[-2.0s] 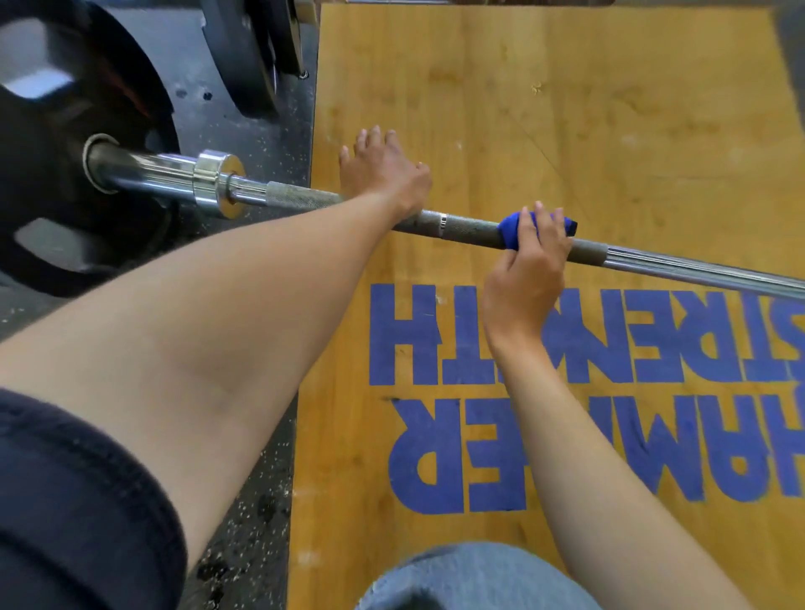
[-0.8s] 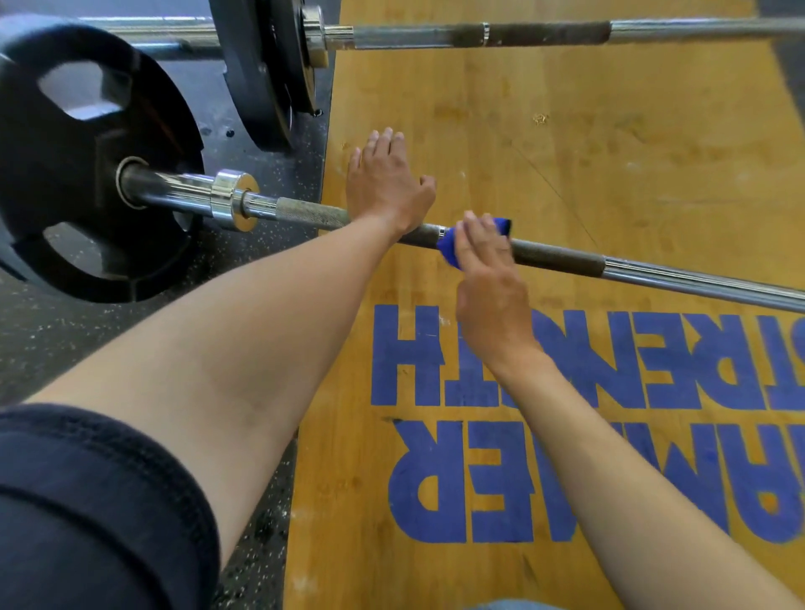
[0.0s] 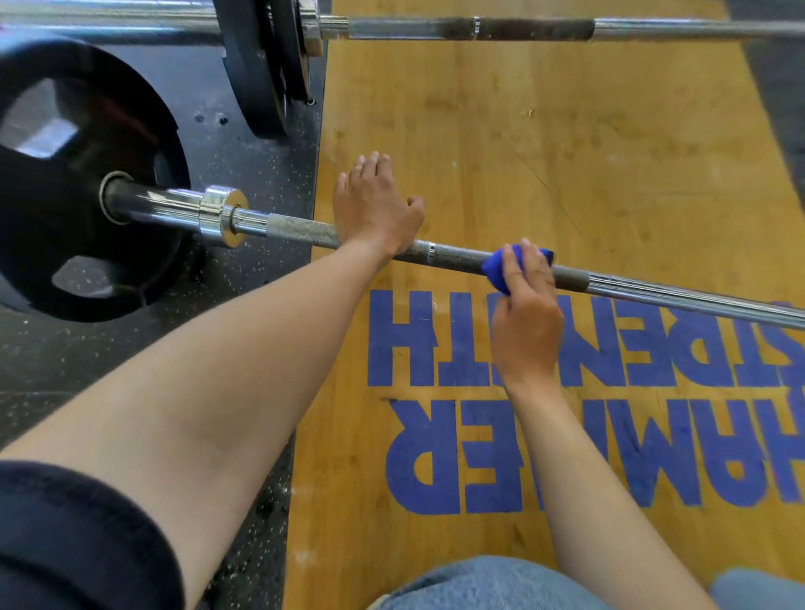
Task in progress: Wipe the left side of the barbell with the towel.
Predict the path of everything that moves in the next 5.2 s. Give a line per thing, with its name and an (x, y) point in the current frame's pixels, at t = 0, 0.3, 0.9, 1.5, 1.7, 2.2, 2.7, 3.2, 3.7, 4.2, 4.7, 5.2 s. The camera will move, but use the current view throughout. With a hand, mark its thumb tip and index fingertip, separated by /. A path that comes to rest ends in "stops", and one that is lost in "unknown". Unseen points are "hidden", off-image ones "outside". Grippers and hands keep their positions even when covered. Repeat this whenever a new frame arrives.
small blue towel: (511, 267) (478, 279) (441, 322) (460, 376) (509, 386) (473, 408) (472, 474) (483, 570) outside outside (588, 571) (566, 533)
steel barbell with black plates: (440, 255) (435, 274) (410, 316) (422, 379) (433, 387) (422, 403) (422, 464) (431, 579) outside outside (480, 607) (420, 558)
left hand: (410, 194)/(379, 157) (404, 214)/(374, 177) (393, 264)/(369, 227) (380, 328)/(362, 288) (387, 338)/(362, 301) (390, 363)/(358, 327) (378, 435)/(351, 395) (380, 560)/(360, 503) outside/(366, 599) outside outside/(363, 547) (518, 503)/(489, 449)
right hand: (516, 298)/(512, 250) (490, 303)/(483, 262) (455, 350)/(447, 304) (480, 394)/(465, 354) (528, 409)/(514, 365) (486, 435)/(475, 389) (497, 501)/(474, 451) (498, 606)/(479, 549) outside outside/(547, 601) outside/(590, 552) (574, 561)/(551, 519)

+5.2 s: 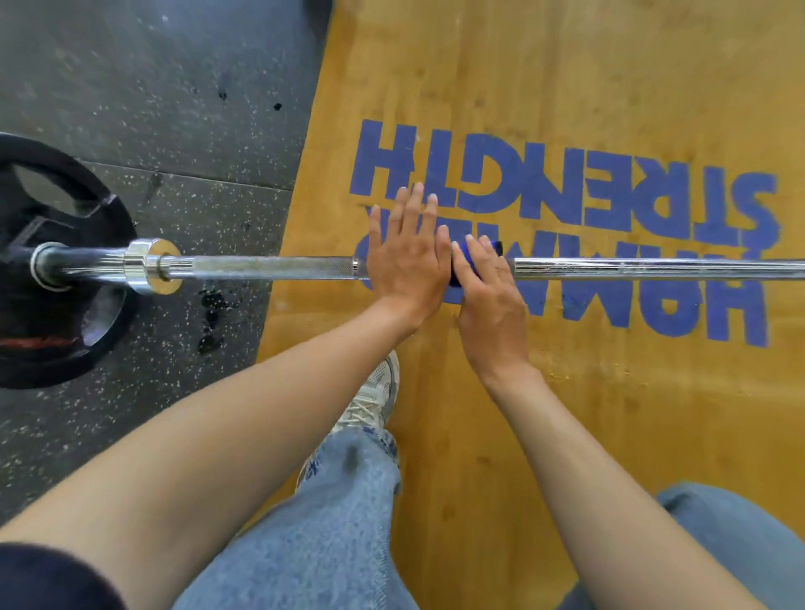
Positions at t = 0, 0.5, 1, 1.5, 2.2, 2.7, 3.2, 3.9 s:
small blue towel: (473, 262) (540, 231) (549, 202) (536, 179) (549, 122) (573, 102) (575, 89) (561, 65)
steel barbell with black plates: (357, 268) (472, 238) (484, 209) (479, 184) (494, 131) (500, 110) (501, 102) (499, 89)
left hand: (435, 226)/(424, 199) (449, 192)/(427, 178) (450, 159)/(431, 158) (454, 135)/(433, 136) (468, 76)/(444, 76) (476, 47)/(455, 41) (476, 41)/(455, 14) (479, 32)/(457, 15)
right hand: (478, 289)/(462, 246) (548, 249)/(547, 222) (565, 214)/(559, 187) (546, 195)/(544, 160) (559, 148)/(554, 106) (569, 128)/(580, 88) (570, 110)/(580, 75) (561, 87)/(565, 50)

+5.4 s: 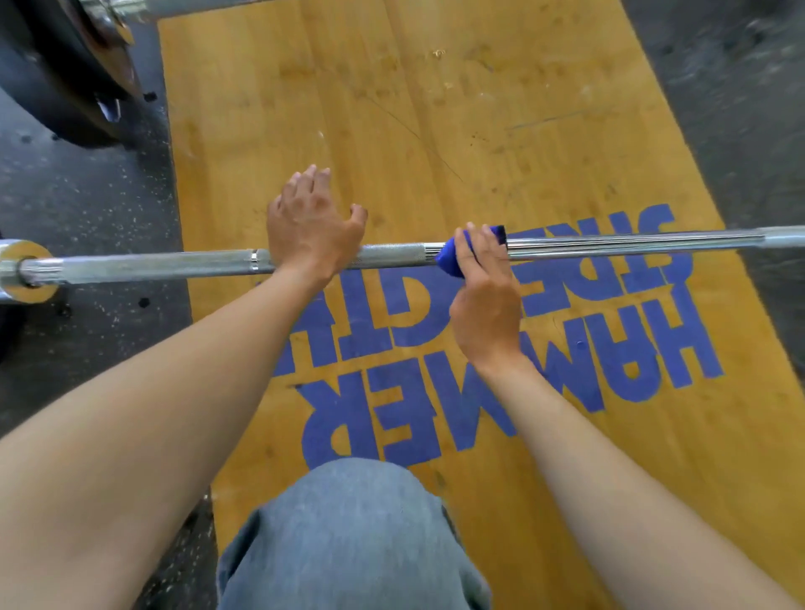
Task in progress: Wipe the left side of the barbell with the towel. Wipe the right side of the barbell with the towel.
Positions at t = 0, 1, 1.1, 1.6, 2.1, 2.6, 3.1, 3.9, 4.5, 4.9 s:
small blue towel: (463, 252) (483, 413) (534, 412) (515, 471) (573, 449) (561, 423) (521, 381) (512, 272) (485, 217) (472, 192)
steel barbell with black plates: (402, 255) (419, 405) (429, 419) (455, 477) (458, 481) (479, 439) (467, 392) (439, 277) (432, 229) (427, 208)
left hand: (351, 202)/(320, 172) (368, 381)/(336, 341) (369, 397)/(340, 356) (368, 464)/(350, 419) (373, 463)/(354, 415) (451, 406)/(430, 360) (437, 353)/(416, 316) (411, 243)/(388, 217) (407, 186)/(383, 167) (405, 163)/(379, 157)
right hand: (486, 284)/(468, 235) (508, 440)/(491, 391) (545, 450)/(539, 394) (522, 493)/(517, 454) (583, 477)/(574, 434) (573, 451)/(561, 402) (544, 405)/(522, 360) (523, 300)/(514, 256) (504, 244)/(489, 202) (490, 229)/(474, 177)

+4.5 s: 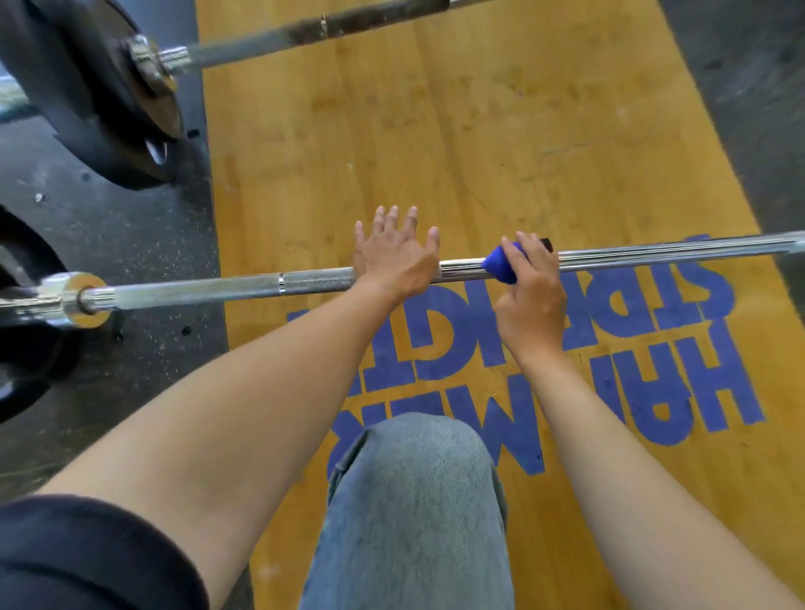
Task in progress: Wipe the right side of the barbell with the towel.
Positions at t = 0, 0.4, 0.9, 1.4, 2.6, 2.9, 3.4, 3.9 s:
small blue towel: (508, 260) (496, 235) (508, 225) (577, 225) (570, 301) (576, 339) (561, 435) (638, 497)
steel barbell with black plates: (455, 269) (451, 247) (456, 235) (473, 246) (486, 310) (494, 352) (512, 450) (551, 525)
left hand: (431, 230)/(409, 207) (430, 206)/(405, 195) (434, 192)/(401, 184) (439, 207)/(407, 198) (449, 294)/(414, 289) (461, 345)/(418, 315) (484, 445)/(436, 396) (506, 539)/(463, 481)
right hand: (527, 289)/(513, 245) (513, 271)/(498, 220) (541, 258)/(513, 208) (584, 265)/(573, 217) (594, 335)/(566, 282) (607, 374)/(581, 320) (592, 458)/(562, 417) (665, 526)/(635, 474)

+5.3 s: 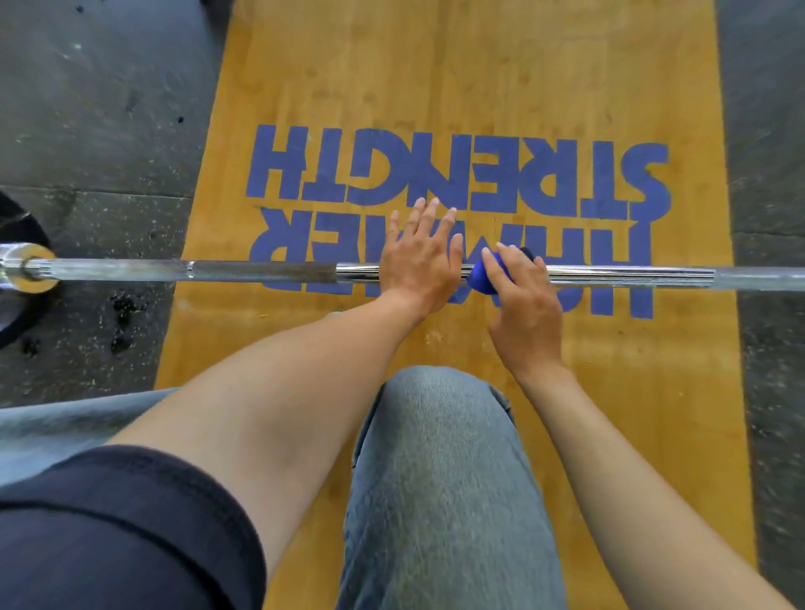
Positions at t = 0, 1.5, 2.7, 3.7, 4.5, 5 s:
small blue towel: (493, 270) (489, 168) (477, 75) (502, 56) (476, 35) (474, 41)
steel barbell with black plates: (467, 273) (466, 174) (383, 99) (469, 72) (451, 62) (450, 67)
left hand: (455, 238)/(446, 210) (459, 125)/(449, 114) (463, 31)/(453, 27) (461, 14)/(456, 6) outside outside
right hand: (516, 301)/(501, 252) (513, 201)/(492, 151) (496, 106)/(473, 63) (504, 86)/(500, 50) (494, 53)/(481, 21) (491, 69)/(483, 29)

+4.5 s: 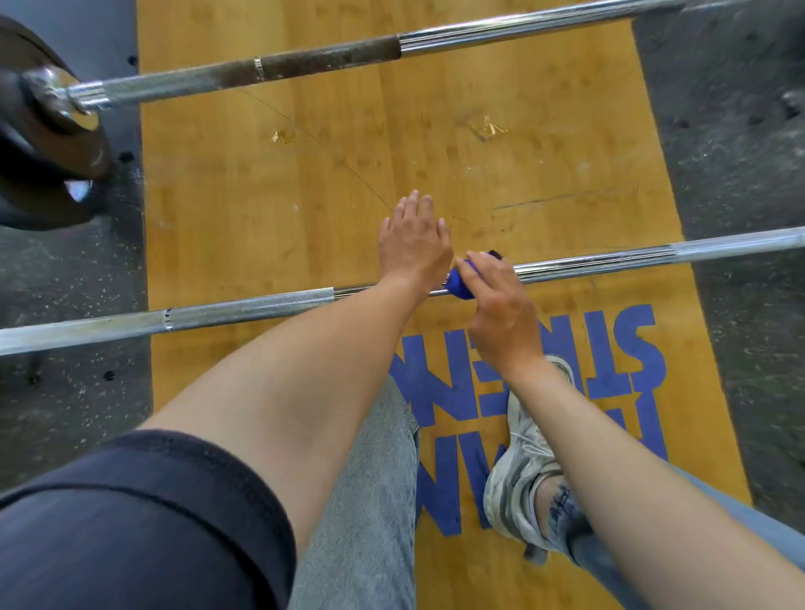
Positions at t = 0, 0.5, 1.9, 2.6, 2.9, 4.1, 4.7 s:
small blue towel: (468, 277) (468, 285) (559, 383) (603, 447) (623, 463) (678, 513) (694, 544)
steel barbell with black plates: (439, 288) (439, 294) (502, 379) (535, 456) (582, 469) (617, 533) (622, 566)
left hand: (437, 219)/(423, 197) (442, 228)/(424, 208) (481, 353)/(456, 316) (498, 436)/(474, 388) (586, 428)/(549, 385) (611, 522)/(560, 466) (599, 548)/(566, 503)
right hand: (493, 300)/(471, 262) (494, 318)/(475, 272) (568, 418)/(555, 371) (618, 476)/(606, 430) (637, 487)/(628, 446) (684, 543)/(677, 502) (707, 572)/(695, 531)

